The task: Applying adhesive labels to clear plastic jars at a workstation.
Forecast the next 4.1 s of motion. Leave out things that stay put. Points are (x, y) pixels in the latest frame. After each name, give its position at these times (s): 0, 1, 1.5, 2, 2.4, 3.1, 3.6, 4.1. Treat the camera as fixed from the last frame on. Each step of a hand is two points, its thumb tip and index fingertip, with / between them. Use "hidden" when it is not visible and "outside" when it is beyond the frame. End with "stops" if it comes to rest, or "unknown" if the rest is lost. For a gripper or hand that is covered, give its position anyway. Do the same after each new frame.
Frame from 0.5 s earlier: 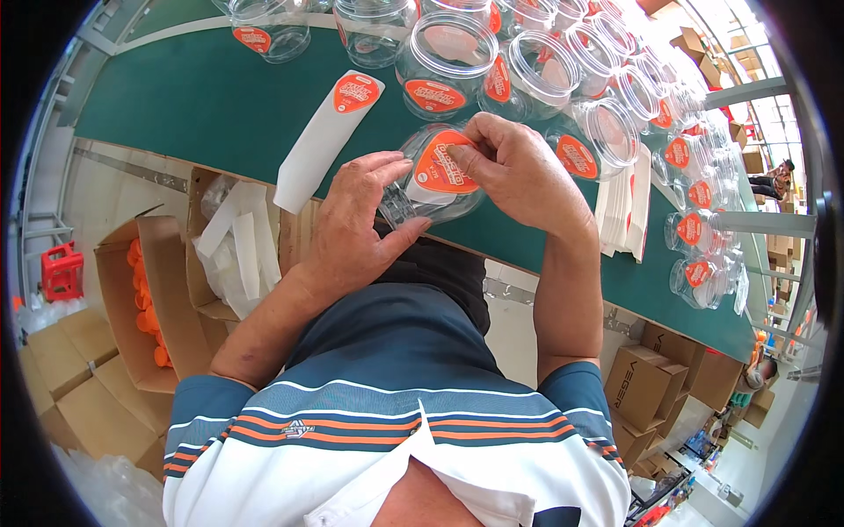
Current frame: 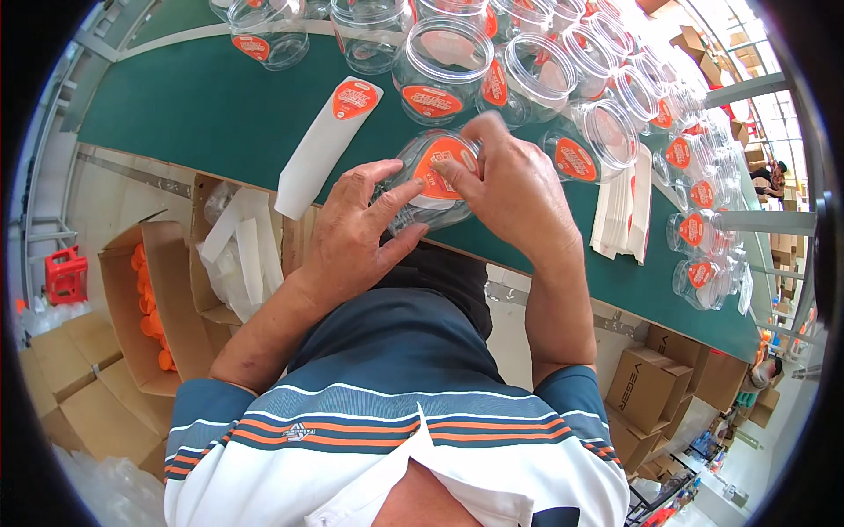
white label backing sheet with orange sticker: (327, 145) (327, 145) (321, 171) (482, 209) (647, 219) hidden hidden hidden
clear plastic jar with orange label: (433, 180) (507, 146) (530, 147) (530, 147) (530, 147) (484, 184) hidden outside
bunch of clear labeled jars: (443, 69) (443, 69) (443, 69) (443, 69) (443, 69) (440, 94) hidden outside
bunch of clear labeled jars: (591, 141) (591, 141) (591, 141) (591, 141) (591, 141) (589, 131) (616, 154) (663, 89)
left hand: (417, 226)/(419, 183) (409, 101)/(419, 40) (319, 213)/(306, 177) (438, 258)/(445, 213) (471, 104)/(479, 44) (442, 115)/(464, 98) unknown
right hand: (455, 162)/(476, 164) (509, 193)/(511, 170) (425, 254)/(430, 243) (465, 255)/(476, 230) (655, 211)/(656, 207) (609, 117)/(623, 84) (643, 156)/(645, 144) (702, 118)/(705, 98)

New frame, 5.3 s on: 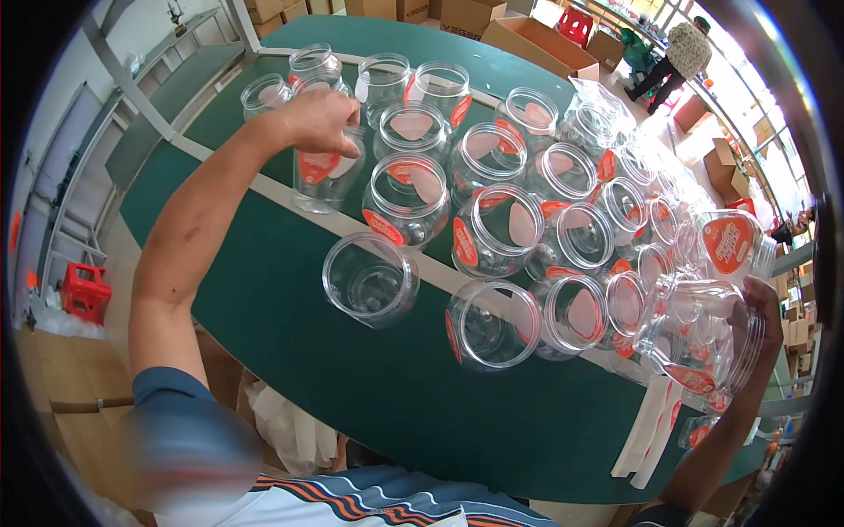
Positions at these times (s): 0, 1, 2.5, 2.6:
bunch of clear labeled jars: (705, 303) (513, 189) (465, 280) (475, 283)
clear plastic jar with orange label: (369, 279) (292, 228) (360, 235) (368, 234)
clear plastic jar with orange label: (324, 169) (311, 143) hidden hidden
left hand: (349, 144)/(341, 130) (296, 247)/(270, 184) (368, 287)/(322, 239) (375, 287)/(330, 239)
right hand: (736, 305)/(746, 283) (581, 172)/(566, 129) (449, 326)/(462, 303) (454, 327)/(468, 304)

